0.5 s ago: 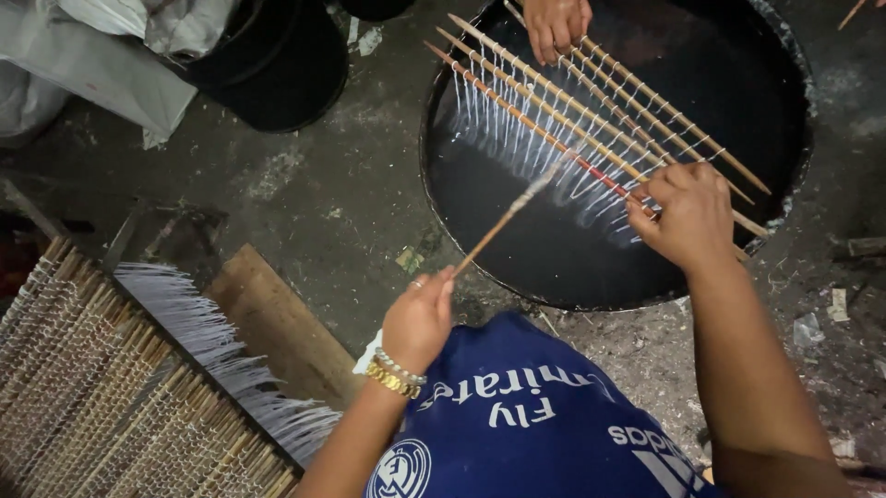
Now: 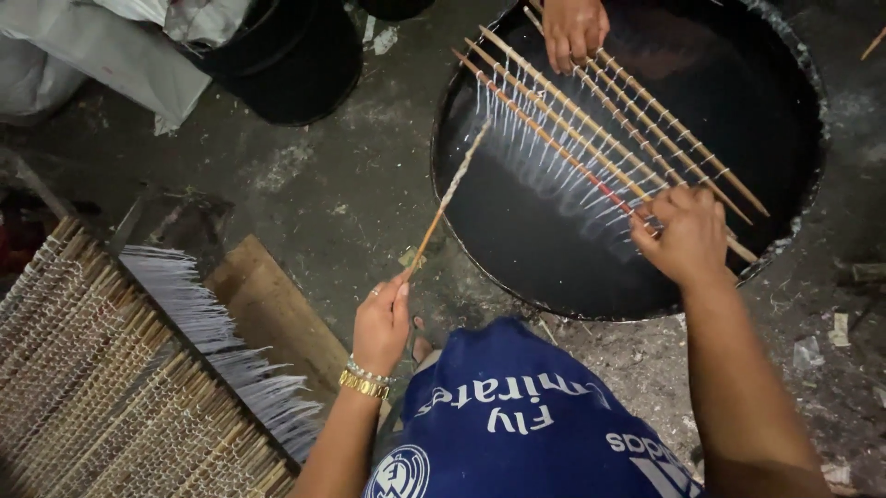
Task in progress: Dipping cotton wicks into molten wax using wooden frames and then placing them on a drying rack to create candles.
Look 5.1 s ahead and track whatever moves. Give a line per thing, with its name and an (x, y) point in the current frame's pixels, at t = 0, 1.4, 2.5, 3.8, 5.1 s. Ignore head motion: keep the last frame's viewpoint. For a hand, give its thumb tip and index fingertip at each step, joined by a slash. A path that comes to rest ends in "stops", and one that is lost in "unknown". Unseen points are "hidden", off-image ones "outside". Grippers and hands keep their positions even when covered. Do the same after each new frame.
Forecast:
thin wax-tipped wooden stick: (446, 203) (374, 289) (402, 218) (597, 248) (627, 273)
bunch of wooden rods with hanging white wicks: (581, 145) (577, 149) (601, 133) (819, 4) (798, 3)
left hand: (402, 289)/(409, 269) (365, 339)/(368, 340) (360, 298)/(373, 294) (519, 274)/(524, 271) (541, 291)/(538, 297)
right hand: (636, 222)/(645, 215) (634, 225)/(636, 221) (669, 202)/(681, 192) outside outside

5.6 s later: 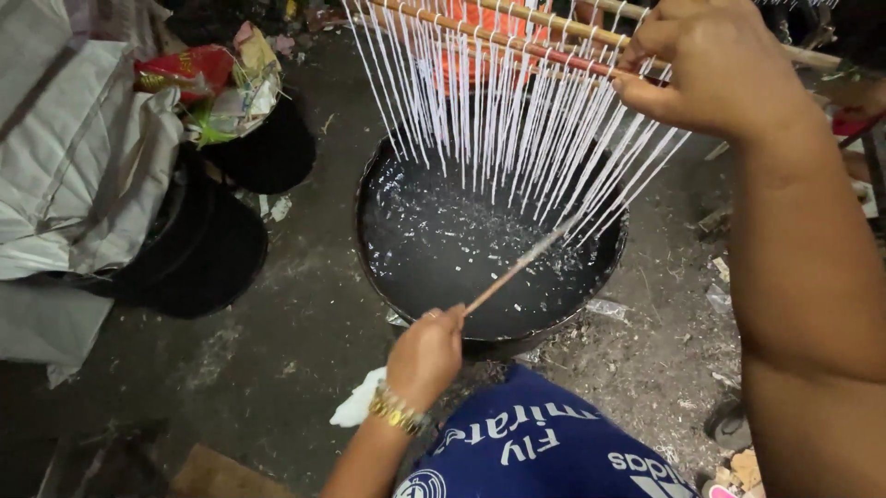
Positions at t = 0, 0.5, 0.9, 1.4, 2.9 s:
thin wax-tipped wooden stick: (519, 266) (563, 216) (549, 256) (473, 239) (447, 213)
left hand: (457, 324)/(463, 314) (501, 270)/(510, 254) (491, 305)/(492, 315) (421, 321)/(426, 297) (409, 280)/(410, 259)

